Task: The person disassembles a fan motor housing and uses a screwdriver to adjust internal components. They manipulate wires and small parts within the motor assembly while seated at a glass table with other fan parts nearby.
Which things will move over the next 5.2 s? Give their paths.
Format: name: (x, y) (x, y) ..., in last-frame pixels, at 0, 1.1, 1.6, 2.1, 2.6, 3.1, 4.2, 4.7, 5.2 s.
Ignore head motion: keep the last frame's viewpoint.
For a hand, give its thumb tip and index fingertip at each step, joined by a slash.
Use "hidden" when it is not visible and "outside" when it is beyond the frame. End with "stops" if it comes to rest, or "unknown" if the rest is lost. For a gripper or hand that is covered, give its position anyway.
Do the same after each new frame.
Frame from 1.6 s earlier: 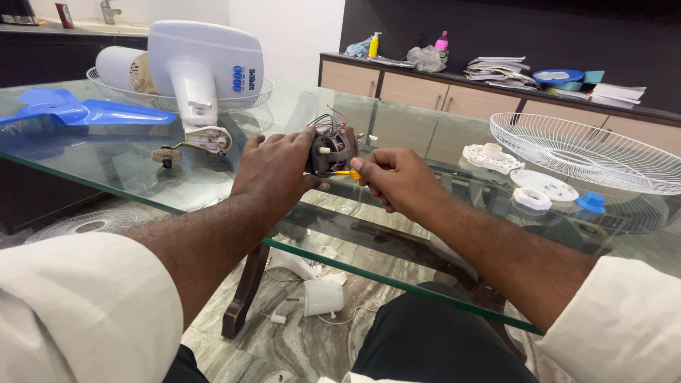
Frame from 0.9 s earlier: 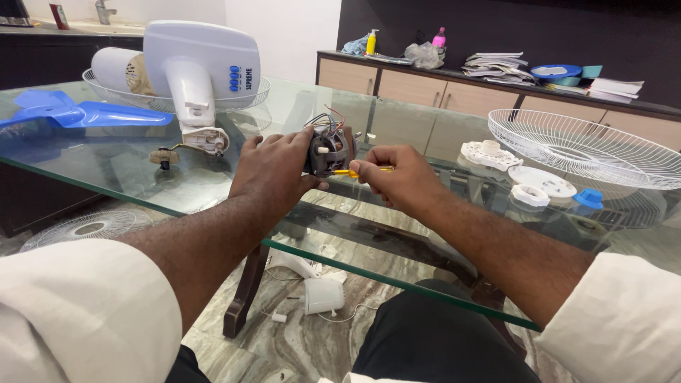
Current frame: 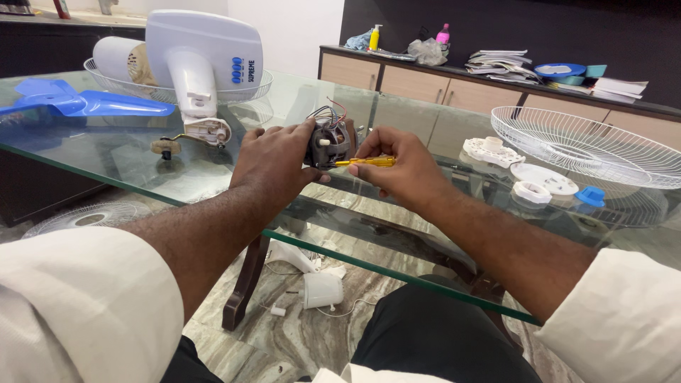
right hand: (349, 168)/(361, 162) (354, 156)/(366, 168) (351, 159)/(370, 171) (349, 169)/(361, 158) (348, 162)/(356, 155) (351, 165)/(365, 158) (356, 148)/(365, 171) (353, 159)/(368, 166) (349, 162)/(362, 158)

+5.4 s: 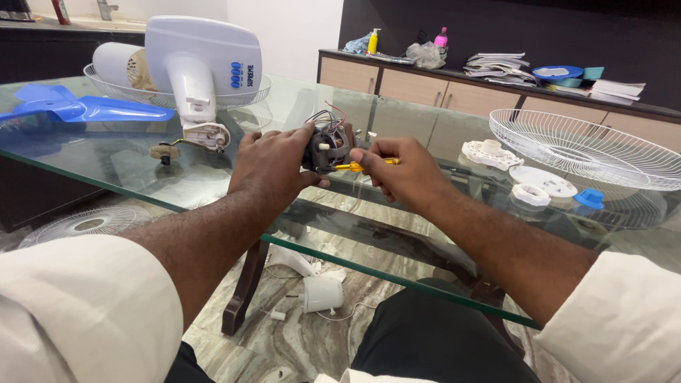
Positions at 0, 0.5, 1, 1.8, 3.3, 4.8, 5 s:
right hand: (352, 157)/(368, 174) (352, 158)/(366, 171) (354, 159)/(366, 170) (350, 169)/(364, 164) (355, 157)/(361, 161) (353, 172)/(362, 165) (352, 179)/(361, 166)

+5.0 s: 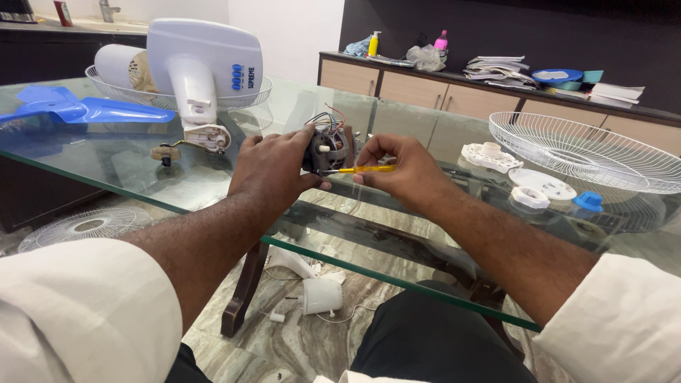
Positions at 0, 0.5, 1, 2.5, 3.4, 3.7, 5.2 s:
right hand: (353, 181)/(362, 168) (351, 172)/(362, 172) (351, 178)/(363, 171) (358, 145)/(364, 169) (355, 169)/(365, 163) (355, 162)/(364, 167) (355, 159)/(363, 160)

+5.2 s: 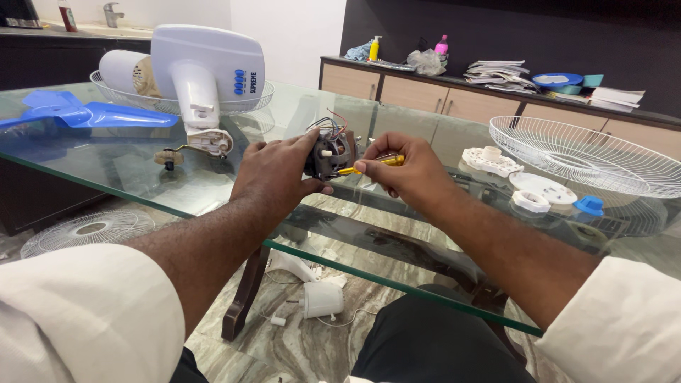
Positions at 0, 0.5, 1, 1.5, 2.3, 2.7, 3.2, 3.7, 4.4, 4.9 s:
yellow-handled screwdriver: (366, 166) (366, 166) (366, 169) (367, 169) (361, 172) (348, 163) (335, 161) stops
left hand: (329, 196)/(312, 133) (330, 195)/(313, 133) (329, 196)/(314, 132) (330, 196)/(314, 132) (329, 195)/(314, 132) (328, 190)/(314, 132) (330, 184)/(315, 134) (329, 189)/(314, 133) (329, 193)/(330, 124) (334, 192)/(332, 133)
right hand: (358, 165)/(365, 165) (355, 169)/(365, 163) (355, 171)/(364, 167) (359, 171)/(365, 168) (366, 183)/(362, 176) (332, 179)/(338, 181) (324, 177)/(328, 178) (327, 178)/(329, 176) (331, 176)/(331, 177) (332, 175)/(332, 175)

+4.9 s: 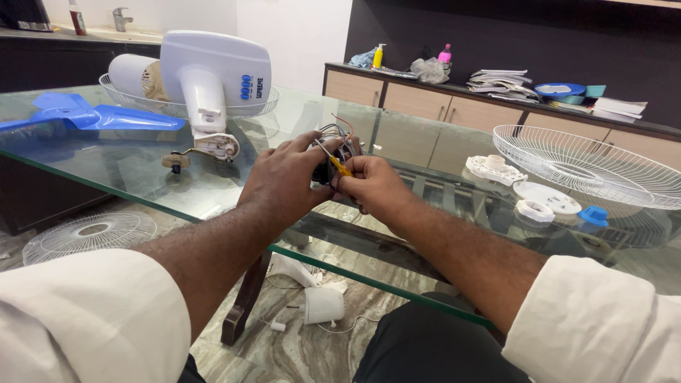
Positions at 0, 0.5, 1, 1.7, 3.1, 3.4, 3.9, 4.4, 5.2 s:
yellow-handled screwdriver: (337, 163) (337, 164) (335, 168) (345, 160) (463, 169) (462, 168) (460, 146) (378, 151) (353, 164)
right hand: (335, 180)/(335, 181) (334, 183)/(336, 184) (336, 184)/(334, 184) (345, 178)/(347, 182) (461, 183)/(467, 183) (453, 182)/(466, 181) (445, 153)/(451, 164) (357, 161)/(361, 172) (329, 179)/(340, 190)

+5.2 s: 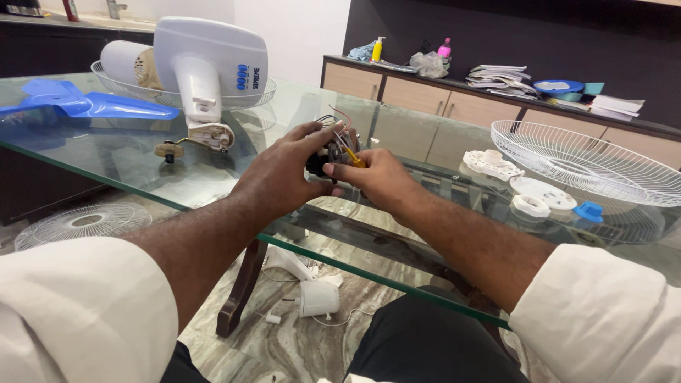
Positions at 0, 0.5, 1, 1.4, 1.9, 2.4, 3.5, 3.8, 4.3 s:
yellow-handled screwdriver: (352, 155) (352, 155) (362, 157) (364, 156) (414, 139) (471, 144) (454, 141) (394, 148) (374, 148)
small dark gearbox cover: (335, 157) (340, 159) (343, 157) (347, 157) (406, 140) (463, 145) hidden hidden hidden
left hand: (340, 197)/(339, 124) (330, 187)/(330, 126) (329, 187)/(328, 125) (331, 186)/(327, 125) (330, 186)/(325, 127) (329, 187)/(323, 129) (324, 185)/(319, 127) (309, 179)/(314, 125) (275, 167)/(275, 125)
right hand: (328, 170)/(339, 182) (337, 167)/(348, 182) (343, 168)/(350, 179) (344, 169)/(352, 174) (398, 151)/(410, 162) (458, 156)/(472, 161) (444, 155)/(457, 150) (387, 161)/(393, 158) (375, 162)/(374, 155)

